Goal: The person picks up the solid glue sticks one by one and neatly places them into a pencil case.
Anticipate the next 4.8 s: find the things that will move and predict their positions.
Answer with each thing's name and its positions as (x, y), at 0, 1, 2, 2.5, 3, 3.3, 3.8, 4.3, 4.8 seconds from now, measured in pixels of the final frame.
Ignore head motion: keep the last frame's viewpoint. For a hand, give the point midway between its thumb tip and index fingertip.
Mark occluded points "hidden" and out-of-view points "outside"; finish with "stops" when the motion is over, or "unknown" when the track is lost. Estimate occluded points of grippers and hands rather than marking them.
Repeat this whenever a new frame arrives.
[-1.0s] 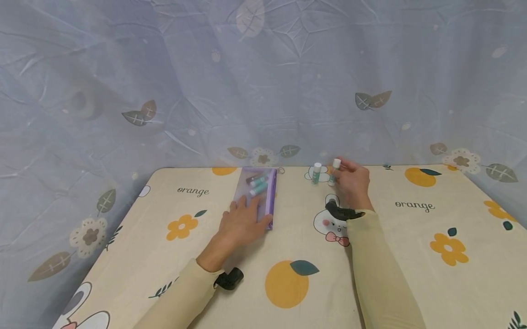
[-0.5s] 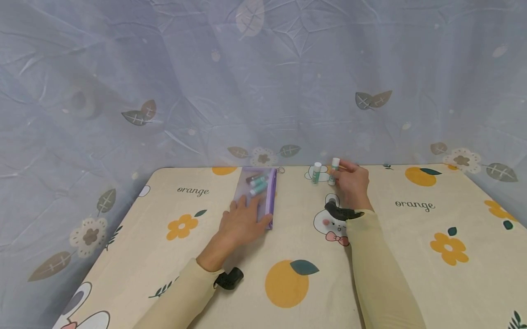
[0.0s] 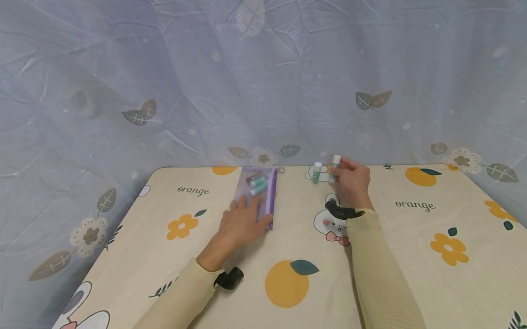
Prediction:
green glue stick with white cap: (335, 165) (337, 145) (328, 143) (322, 143) (313, 145) (309, 145) (298, 150) (292, 153) (284, 159)
right hand: (335, 162) (337, 142) (328, 140) (321, 139) (312, 142) (308, 143) (297, 147) (290, 150) (283, 156)

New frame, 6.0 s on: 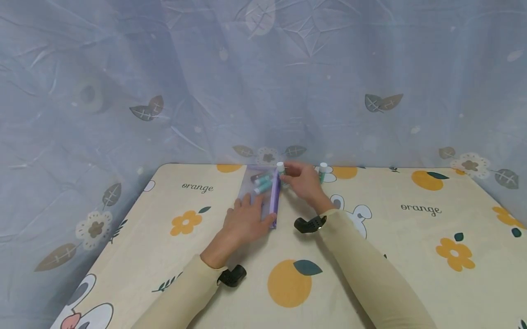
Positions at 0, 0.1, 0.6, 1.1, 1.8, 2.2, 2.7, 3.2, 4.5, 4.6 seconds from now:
green glue stick with white cap: (281, 174) (281, 174) (283, 175) (281, 180) (280, 180) (280, 179) (271, 179) (265, 179) stops

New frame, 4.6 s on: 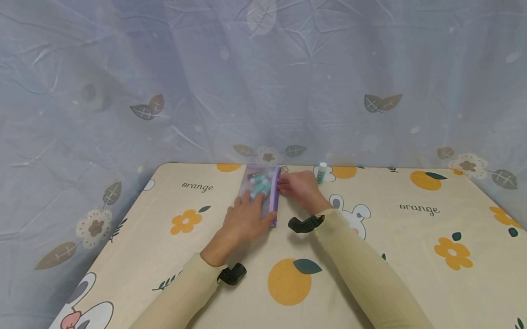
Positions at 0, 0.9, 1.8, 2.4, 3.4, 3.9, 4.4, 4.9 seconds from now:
right hand: (280, 177) (280, 162) (284, 156) (291, 152) (310, 146) (320, 144) (324, 145) (323, 152)

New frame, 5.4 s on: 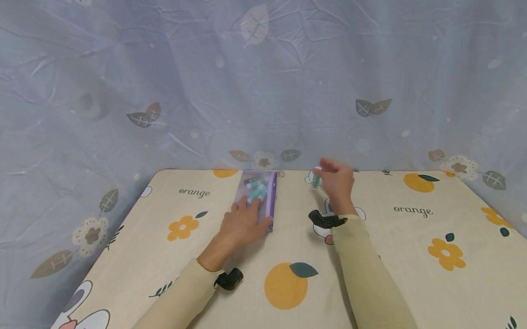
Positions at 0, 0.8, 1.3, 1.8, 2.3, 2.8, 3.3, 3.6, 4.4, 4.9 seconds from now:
green glue stick with white cap: (316, 178) (316, 176) (316, 176) (315, 175) (313, 169) (312, 163) (309, 157) (308, 152) (303, 153) (293, 162)
right hand: (317, 164) (315, 172) (315, 174) (314, 173) (311, 168) (310, 161) (307, 155) (306, 152) (302, 152) (292, 160)

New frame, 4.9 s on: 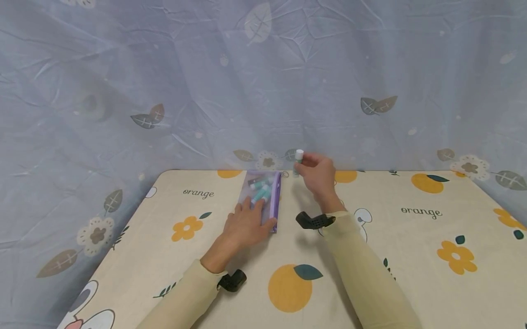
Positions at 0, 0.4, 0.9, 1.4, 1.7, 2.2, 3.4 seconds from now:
green glue stick with white cap: (297, 162) (294, 167) (288, 172) (286, 179) (285, 181) (281, 185) (274, 188)
right hand: (296, 160) (292, 164) (286, 171) (285, 176) (283, 178) (280, 182) (274, 185)

